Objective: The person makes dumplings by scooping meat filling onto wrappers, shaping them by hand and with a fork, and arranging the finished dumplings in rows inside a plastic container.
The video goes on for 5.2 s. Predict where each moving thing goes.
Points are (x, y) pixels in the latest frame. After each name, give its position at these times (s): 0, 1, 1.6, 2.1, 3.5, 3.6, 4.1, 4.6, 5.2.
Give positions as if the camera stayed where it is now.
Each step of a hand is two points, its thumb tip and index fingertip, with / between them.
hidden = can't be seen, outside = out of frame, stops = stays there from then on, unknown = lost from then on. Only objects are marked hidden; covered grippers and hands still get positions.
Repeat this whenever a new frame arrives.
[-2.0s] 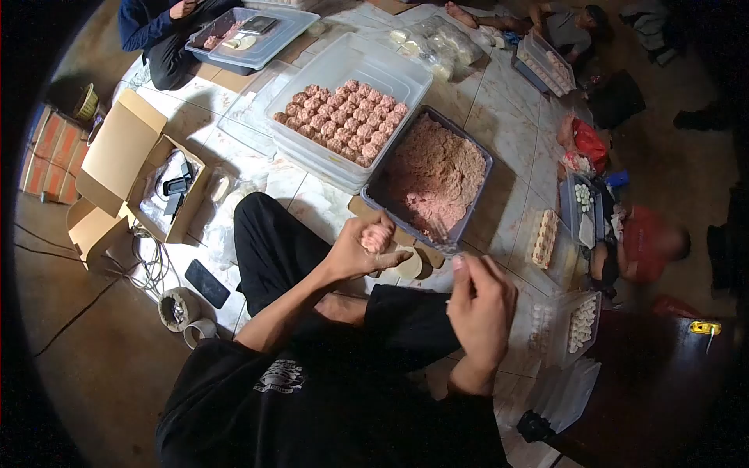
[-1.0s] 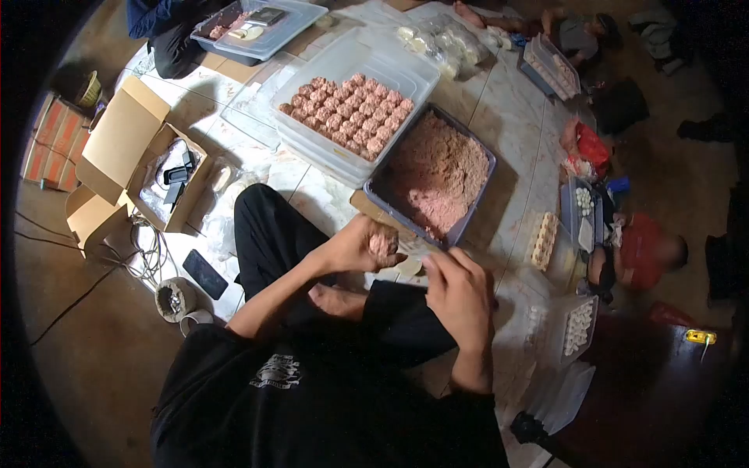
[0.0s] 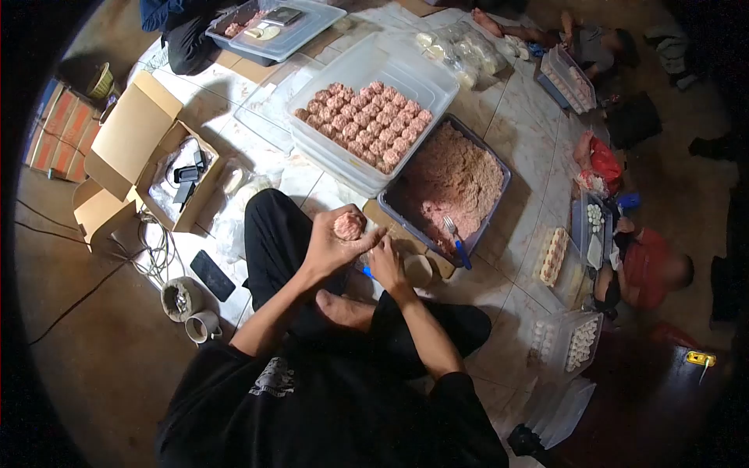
fork with blue handle: (456, 240) (456, 240) (456, 240) (456, 240) (456, 240) (456, 240) (456, 240) (455, 233) (439, 216)
meat dumpling: (348, 226) (369, 235) (373, 254) (372, 104) (364, 78) stops
meat dumpling: (359, 174) (338, 89) (351, 87) stops
meat dumpling in round wrapper: hidden hidden hidden hidden hidden hidden (411, 268) (374, 268) (368, 201)
left hand: (375, 232)/(357, 233) (388, 258)/(380, 234) (333, 200)/(337, 204) (327, 207)/(330, 214) (394, 256)/(389, 266) (392, 258)/(388, 269) (384, 253)/(388, 263) (382, 251)/(394, 259) (374, 191)/(381, 197)
right hand: (370, 256)/(372, 243) (326, 69)/(351, 78) (370, 265)/(375, 247) (374, 104)/(367, 88) (415, 271)/(419, 270) (413, 270)/(417, 270) (413, 272)/(416, 271) (451, 231)/(458, 230) (440, 213)/(442, 212)

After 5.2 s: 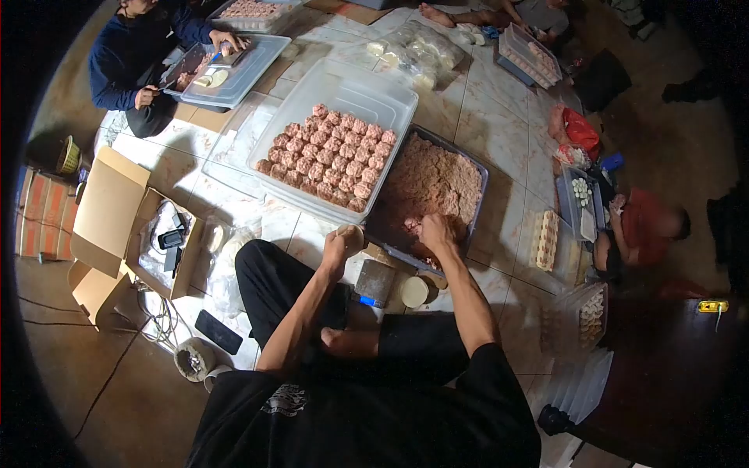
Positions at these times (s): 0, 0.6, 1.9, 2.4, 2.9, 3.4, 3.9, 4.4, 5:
fork with blue handle: (424, 229) (408, 231) (381, 279) (428, 259) (383, 271) (402, 284) (404, 279) (438, 268) (392, 281)
meat dumpling in round wrapper: (349, 236) (343, 247) (346, 267) (346, 268) (354, 269) (370, 267) (371, 264) (357, 256) (364, 272)
left hand: (353, 226)/(361, 229) (336, 230)/(354, 230) (313, 246)/(350, 245) (331, 248)/(357, 247) (330, 248)/(370, 249) (364, 249)/(381, 248) (387, 268)/(388, 246) (359, 258)/(368, 251) (336, 250)/(370, 255)
right hand: (423, 229)/(426, 227) (410, 238)/(410, 234) (394, 291)/(396, 289) (431, 268)/(431, 264) (392, 288)/(394, 284) (410, 303)/(410, 301) (411, 293)/(412, 288) (440, 283)/(441, 275) (401, 298)/(403, 295)

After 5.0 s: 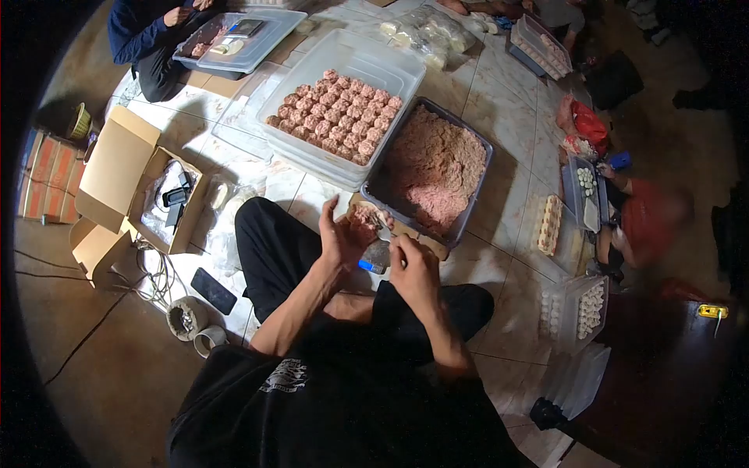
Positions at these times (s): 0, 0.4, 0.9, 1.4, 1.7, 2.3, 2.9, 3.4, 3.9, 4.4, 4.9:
fork with blue handle: (391, 239) (379, 240) (430, 219) (412, 248) (415, 234) (446, 261) (418, 252) (412, 249) (419, 239) (481, 249) (409, 261)
meat dumpling in round wrapper: (363, 222) (354, 222) (376, 236) (384, 235) (373, 217) (362, 226) (370, 222) (378, 228) (376, 231) (370, 236) (393, 243)
left hand: (336, 197)/(370, 206) (321, 194)/(354, 207) (373, 230)/(384, 224) (392, 244)/(387, 220) (410, 244)/(390, 212) (399, 245)/(382, 221) (401, 243)/(378, 226) (382, 242)/(376, 230) (389, 242)/(376, 229) (392, 248)/(383, 233) (401, 258)/(398, 242)
right hand: (398, 249)/(400, 246) (393, 249)/(396, 247) (407, 224)/(407, 234) (411, 247)/(408, 241) (418, 253)/(416, 246) (431, 259)/(431, 259) (424, 262)/(426, 259) (414, 256)/(425, 264) (426, 244)/(435, 257) (474, 253)/(473, 252) (425, 271)/(428, 269)

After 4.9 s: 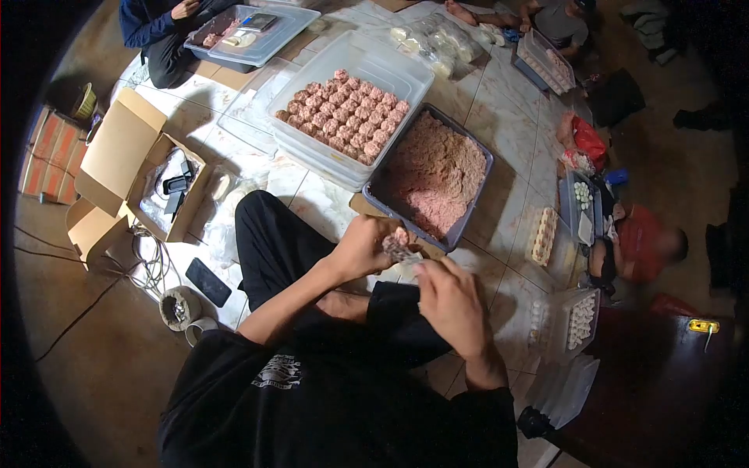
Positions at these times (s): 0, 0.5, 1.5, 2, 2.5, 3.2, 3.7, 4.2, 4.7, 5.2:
fork with blue handle: (412, 259) (425, 257) (404, 257) (431, 260) (441, 265) (453, 216) (429, 218) (391, 221) (387, 239) (377, 235)
meat dumpling in round wrapper: (396, 241) (391, 241) (318, 204) (365, 233) (368, 246) stops
meat dumpling in round wrapper: hidden hidden hidden (414, 263) (424, 272) (345, 226) (330, 218) (374, 212) (353, 219) (345, 229)
left hand: (402, 257)/(400, 241) (396, 259)/(397, 242) (367, 212)/(350, 213) (375, 242)/(374, 228) (404, 240)/(403, 247) (351, 220)/(362, 225) (339, 215)/(344, 213) (344, 186)/(385, 196) (329, 194)/(366, 202) (323, 194)/(364, 211)
right hand: (427, 269)/(430, 268) (437, 264)/(441, 266) (400, 269)/(408, 268) (430, 269)/(433, 269) (438, 274)/(437, 278) (437, 208)/(442, 206) (401, 195)/(407, 196) (399, 223)/(402, 223) (393, 242)/(397, 244) (381, 246)/(385, 243)

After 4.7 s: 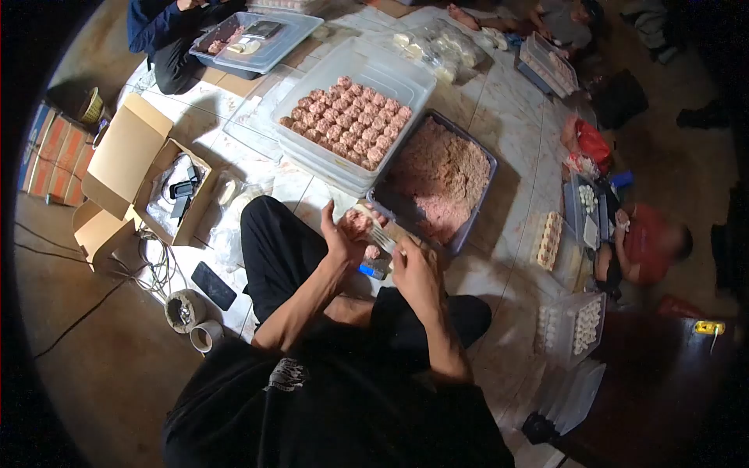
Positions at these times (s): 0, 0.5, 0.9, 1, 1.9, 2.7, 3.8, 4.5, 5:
fork with blue handle: (390, 243) (377, 240) (388, 247) (381, 241) (385, 213) (403, 215) (402, 252) (418, 254) (431, 256)
meat dumpling in round wrapper: (356, 223) (348, 233) (355, 239) (364, 239) (350, 217) (376, 244) (370, 223) (376, 229) (370, 230)
left hand: (332, 199)/(369, 206) (326, 199)/(367, 216) (323, 203)/(369, 220) (332, 205)/(374, 225) (319, 192)/(356, 203) (356, 210)/(387, 221) (401, 256)/(384, 213) (397, 251)/(388, 233) (404, 254)/(383, 233)
right hand: (395, 246)/(400, 248) (383, 251)/(388, 247) (395, 247)/(400, 251) (394, 242)/(399, 243) (393, 220)/(396, 220) (395, 229)/(400, 235) (418, 266)/(419, 256) (428, 266)/(429, 265) (429, 270)/(429, 274)

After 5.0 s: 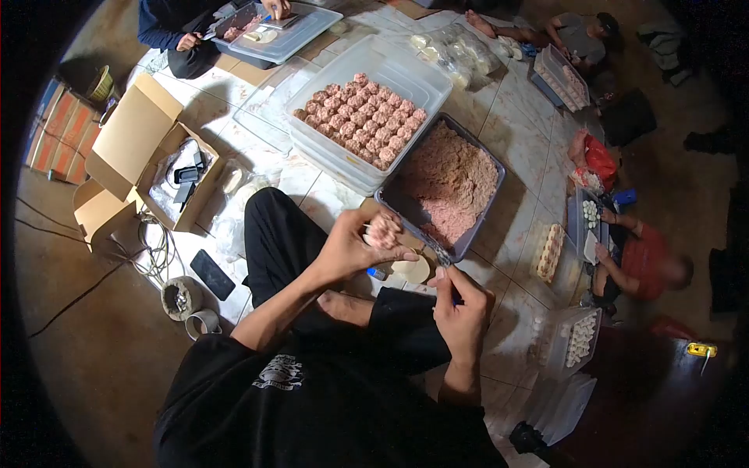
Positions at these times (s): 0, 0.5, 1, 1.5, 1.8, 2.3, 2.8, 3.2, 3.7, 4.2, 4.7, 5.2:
fork with blue handle: (445, 262) (412, 254) (437, 242) (486, 266) (433, 264) (452, 262) (461, 257) (451, 227) (446, 233) (446, 233) (435, 216) (446, 224)
meat dumpling in round wrapper: (375, 249) (375, 249) (375, 249) (375, 249) (375, 249) (375, 249) (375, 249) (375, 249) (373, 247) (447, 265) (366, 234) (361, 227)
meat dumpling in round wrapper: (382, 230) (393, 227) (384, 228) (373, 233) (403, 252) (397, 235) (399, 229) (351, 191) (292, 215) (384, 250) stops
left hand: (414, 257)/(394, 234) (406, 239)/(393, 233) (396, 234)/(385, 224) (400, 247)/(382, 248) (408, 264)/(407, 255) (410, 252)/(398, 242) (413, 250)/(398, 238) (373, 203)/(355, 204) (340, 216)/(324, 213) (380, 262)/(383, 238) (388, 242)/(377, 239) (383, 235)/(369, 227)
right hand: (437, 275)/(437, 278) (421, 260)/(429, 271) (449, 249)/(450, 260) (479, 272)/(481, 270) (438, 275)/(442, 273) (455, 270)/(455, 272) (468, 267)/(465, 266) (460, 236)/(459, 236) (367, 252)/(373, 242) (441, 266)/(447, 254) (423, 211)/(432, 210) (450, 229)/(453, 228)

